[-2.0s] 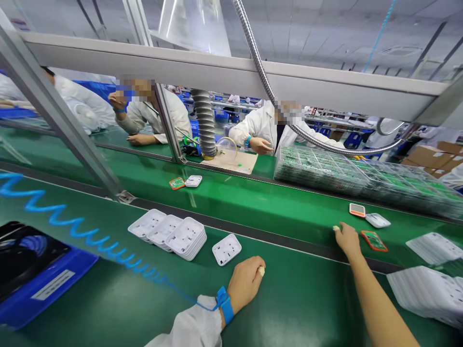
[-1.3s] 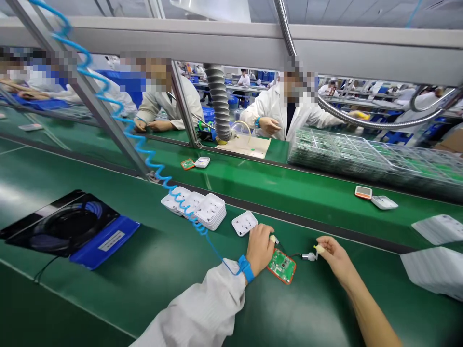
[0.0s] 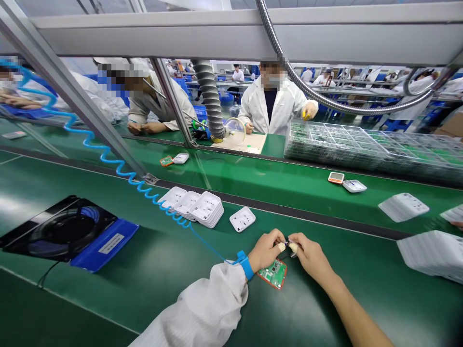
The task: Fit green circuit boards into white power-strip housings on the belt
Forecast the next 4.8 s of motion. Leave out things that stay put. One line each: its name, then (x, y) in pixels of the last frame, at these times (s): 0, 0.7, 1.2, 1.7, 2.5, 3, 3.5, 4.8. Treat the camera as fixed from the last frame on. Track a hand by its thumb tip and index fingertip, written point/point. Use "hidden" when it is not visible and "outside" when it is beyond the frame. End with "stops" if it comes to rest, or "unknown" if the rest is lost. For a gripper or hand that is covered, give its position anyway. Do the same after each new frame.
green circuit board in orange frame: (273, 273) (273, 276) (274, 275) (274, 267) (287, 268) (286, 271) (303, 250) (303, 251)
white power-strip housing: (242, 219) (242, 219) (242, 219) (246, 222) (274, 242) stops
left hand: (283, 246)/(285, 244) (282, 247)/(284, 248) (281, 244)/(283, 245) (239, 215)/(242, 212) (268, 242)/(276, 225) (271, 237)/(275, 233) (269, 231)/(274, 229) (270, 233)/(275, 229)
right hand: (296, 245)/(289, 243) (293, 248)/(286, 249) (292, 244)/(286, 246) (283, 242)/(286, 244) (287, 238)/(279, 235) (282, 237)/(279, 233) (277, 242)/(274, 243) (278, 242)/(274, 244)

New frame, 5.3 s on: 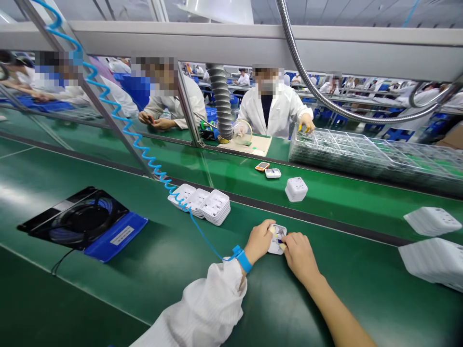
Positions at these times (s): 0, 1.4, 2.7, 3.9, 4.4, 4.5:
green circuit board in orange frame: hidden (314, 239) (275, 182) stops
white power-strip housing: (276, 239) (296, 213) (272, 168) stops
stack of white housings: (296, 189) (296, 189) (244, 236) hidden (177, 222) (177, 222)
white power-strip housing: hidden hidden (245, 182) (268, 227) (250, 268) (239, 258)
left hand: (271, 228)/(277, 223) (270, 230)/(271, 219) (242, 244)/(248, 226) unknown
right hand: (285, 244)/(282, 243) (302, 218)/(303, 211) (256, 203)/(256, 210) (269, 224)/(268, 220) (254, 255)/(252, 249) (269, 243)/(267, 236)

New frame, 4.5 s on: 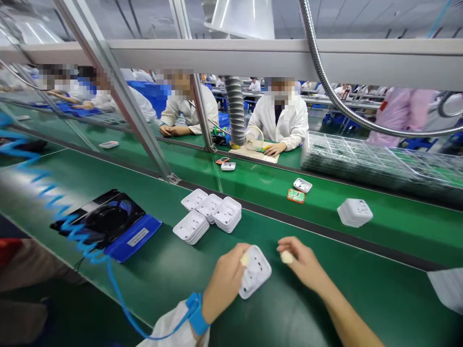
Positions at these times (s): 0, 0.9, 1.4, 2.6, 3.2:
white power-strip housing: (253, 271) (198, 197) (193, 195) (193, 195) hidden
stack of white housings: (354, 212) (331, 203) (313, 209) (210, 236) (206, 200)
short stack of white housings: hidden hidden hidden (292, 198) (307, 250)
left hand: (241, 257)/(251, 250) (190, 189)/(184, 183) (242, 233)/(241, 208) (226, 259)/(232, 235) (208, 195)/(206, 194)
right hand: (284, 257)/(281, 249) (324, 209)/(344, 197) (310, 223)/(323, 204) (291, 203)/(296, 194) (306, 248)/(303, 234)

